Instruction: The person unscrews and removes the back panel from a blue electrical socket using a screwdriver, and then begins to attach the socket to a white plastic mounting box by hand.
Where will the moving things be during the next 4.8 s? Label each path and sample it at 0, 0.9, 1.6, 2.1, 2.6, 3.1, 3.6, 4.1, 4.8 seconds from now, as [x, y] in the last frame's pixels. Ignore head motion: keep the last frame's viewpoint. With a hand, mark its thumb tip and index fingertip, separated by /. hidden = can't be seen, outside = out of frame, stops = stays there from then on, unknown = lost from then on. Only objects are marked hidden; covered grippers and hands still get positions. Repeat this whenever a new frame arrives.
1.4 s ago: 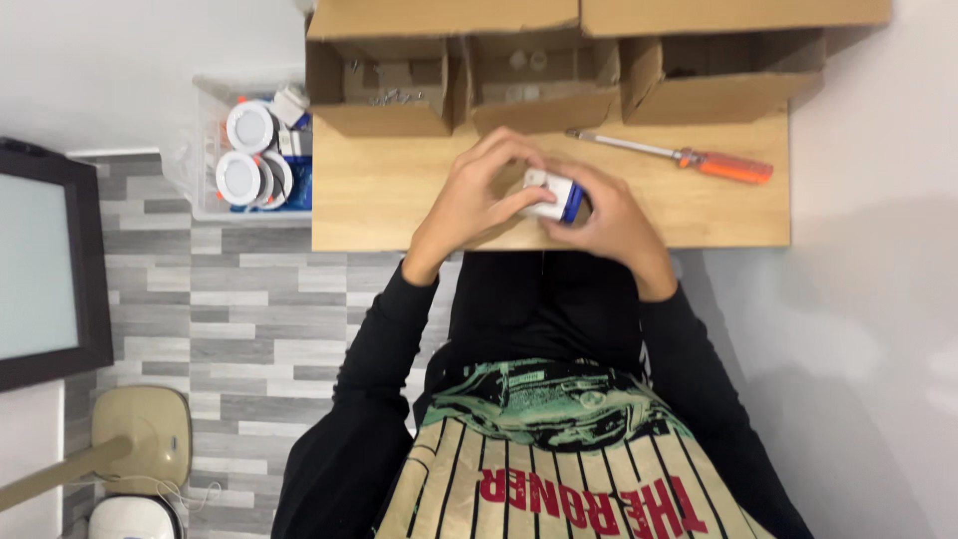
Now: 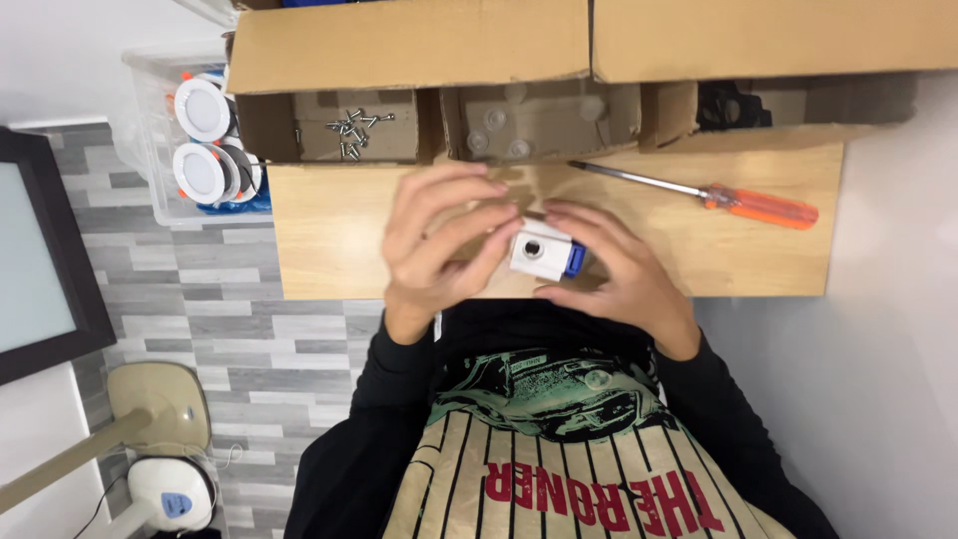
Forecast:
white and blue electrical socket: [546, 252] [542, 262] [534, 261] stops
orange-handled screwdriver: [707, 195] [702, 223] [700, 304] [699, 299] [695, 304] [693, 300] [688, 301] [681, 309] [678, 309]
left hand: [520, 219]/[514, 211] [570, 291]/[561, 245] [558, 285]/[550, 242] stops
right hand: [534, 288]/[547, 217] [731, 249]/[759, 243] [773, 324]/[781, 312] [771, 317]/[781, 307] [770, 314]/[762, 310] [768, 314]/[762, 308] [733, 331]/[752, 311] [737, 314]/[732, 299] [743, 307]/[724, 302]

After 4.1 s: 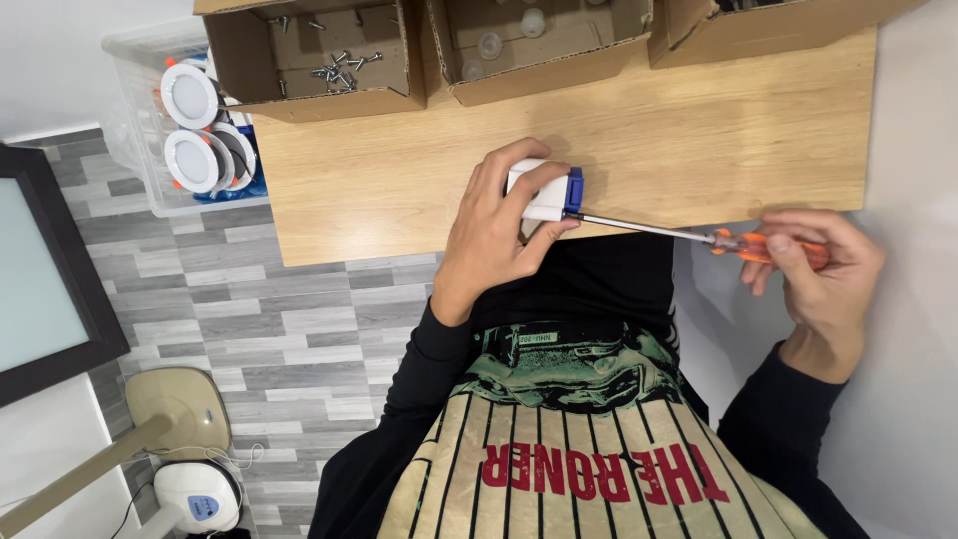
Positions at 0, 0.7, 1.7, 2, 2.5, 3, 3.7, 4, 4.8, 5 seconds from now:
right hand: [774, 235]/[767, 222] [782, 224]/[759, 224] [757, 245]/[773, 236] [781, 234]/[765, 222] [759, 253]/[776, 241] [769, 239]/[767, 237] [777, 231]/[765, 229] [766, 254]/[780, 238] [766, 254]/[784, 236] [757, 263]/[789, 244]

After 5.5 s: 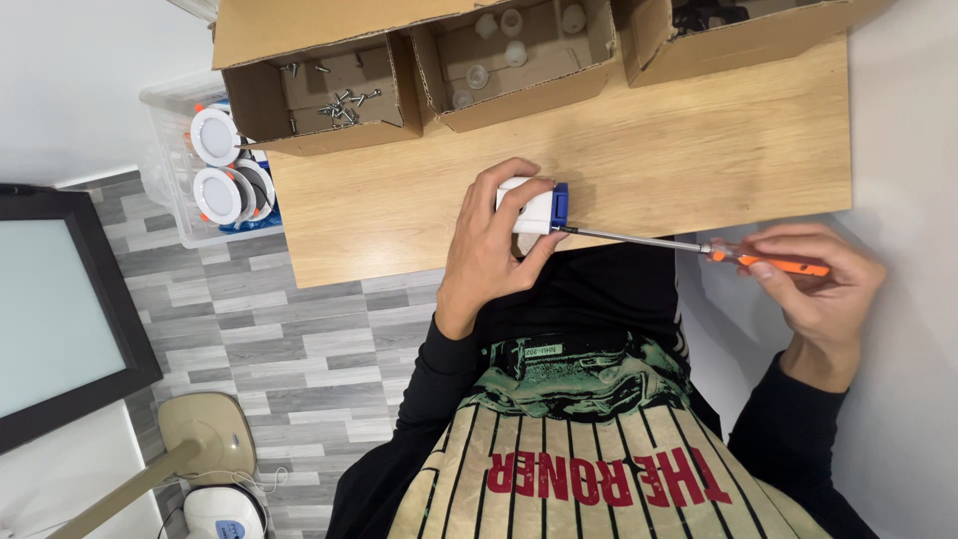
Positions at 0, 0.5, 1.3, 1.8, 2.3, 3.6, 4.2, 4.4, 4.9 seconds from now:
orange-handled screwdriver: [704, 249] [699, 250] [724, 260] [728, 261] [741, 254] [716, 231] [703, 229] [697, 236] [690, 235]
small metal screw: [561, 229] [560, 226] [584, 250] hidden hidden hidden hidden hidden hidden
left hand: [564, 227]/[548, 183] [567, 227]/[549, 181] [585, 248]/[584, 241] [358, 97]/[356, 103] [379, 116]/[360, 103] [557, 241]/[548, 214] [571, 254]/[556, 212] [569, 249]/[557, 213] [568, 247]/[556, 213]
right hand: [751, 259]/[760, 247] [752, 261]/[749, 237] [761, 287]/[786, 272] [771, 286]/[798, 276] [788, 289]/[817, 273] [806, 245]/[803, 233] [785, 224]/[775, 231] [768, 222]/[754, 255] [742, 255]/[755, 232]

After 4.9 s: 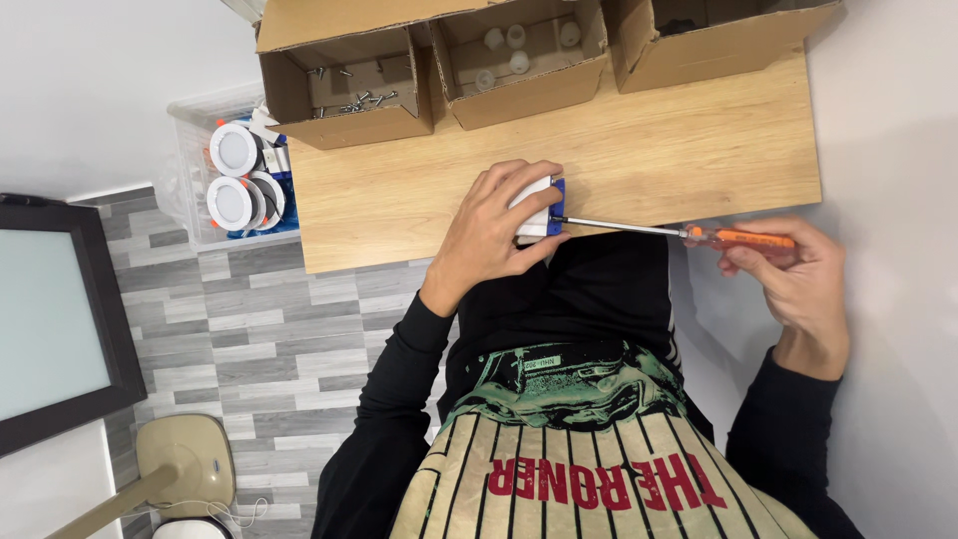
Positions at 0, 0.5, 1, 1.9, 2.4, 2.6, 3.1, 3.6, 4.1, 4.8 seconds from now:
right hand: [731, 251]/[742, 230] [743, 232]/[727, 232] [722, 259]/[747, 238] [746, 244]/[745, 212] [731, 250]/[745, 234] [736, 255]/[743, 235] [733, 251]/[736, 241] [753, 228]/[729, 246] [733, 255]/[748, 243] [735, 254]/[750, 239]

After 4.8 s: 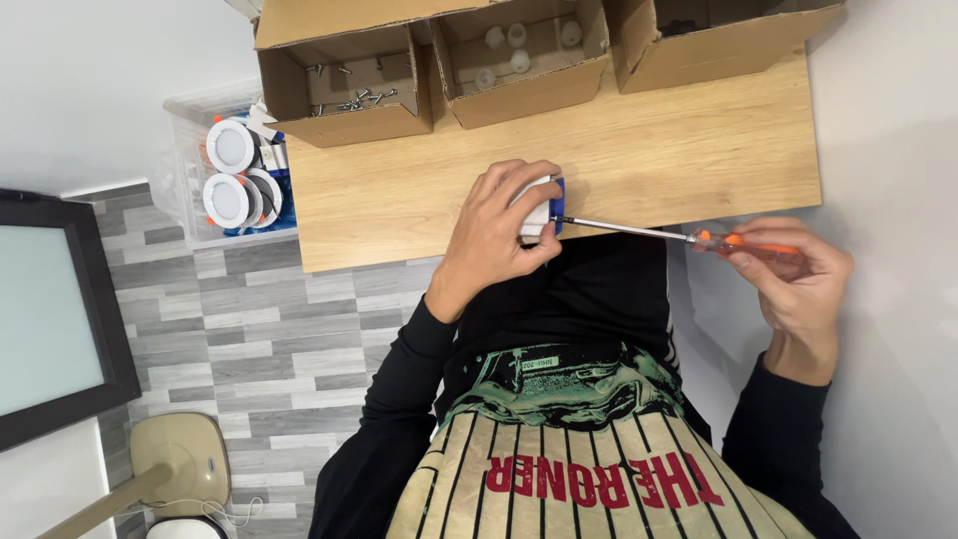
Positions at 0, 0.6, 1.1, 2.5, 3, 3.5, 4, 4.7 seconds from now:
orange-handled screwdriver: [690, 238] [691, 237] [696, 237] [719, 216] [722, 215] [705, 229] [692, 225] [684, 227]
left hand: [550, 225]/[557, 193] [551, 225]/[554, 195] [557, 222]/[555, 199] [482, 156]/[467, 143] [568, 227]/[545, 175] [559, 219]/[548, 201] [554, 216]/[560, 197] [550, 216]/[566, 199]
right hand: [731, 256]/[746, 241] [739, 243]/[746, 236] [736, 256]/[754, 251] [778, 242]/[792, 224] [800, 230]/[803, 223] [782, 239]/[786, 230] [764, 232]/[767, 225] [740, 241]/[746, 227]

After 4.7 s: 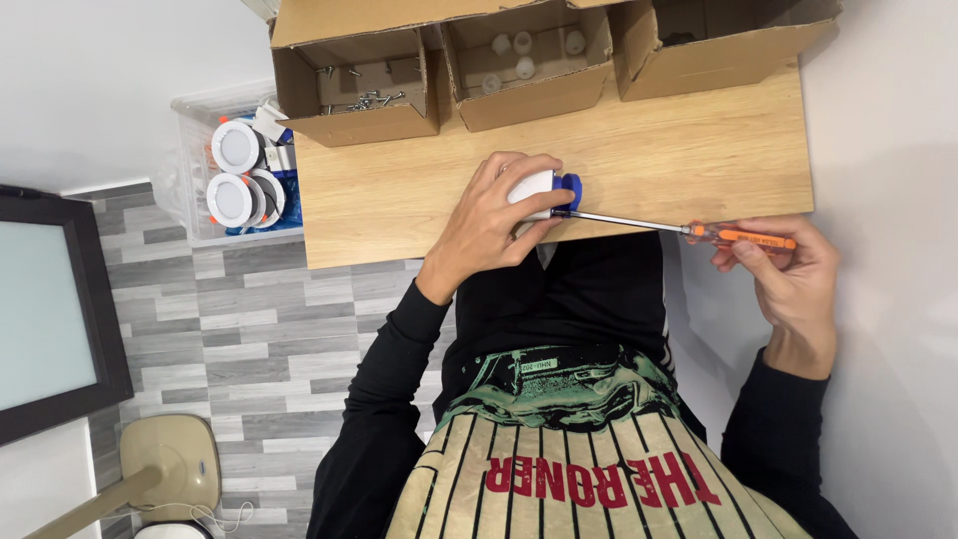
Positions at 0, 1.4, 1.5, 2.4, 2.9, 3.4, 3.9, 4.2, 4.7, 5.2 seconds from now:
right hand: [739, 244]/[744, 230] [735, 245]/[742, 221] [744, 231]/[729, 221] [739, 221]/[727, 228] [717, 253]/[741, 220] [723, 242]/[740, 231] [731, 234]/[736, 228] [745, 228]/[736, 217] [726, 246]/[746, 226] [730, 236]/[751, 221]

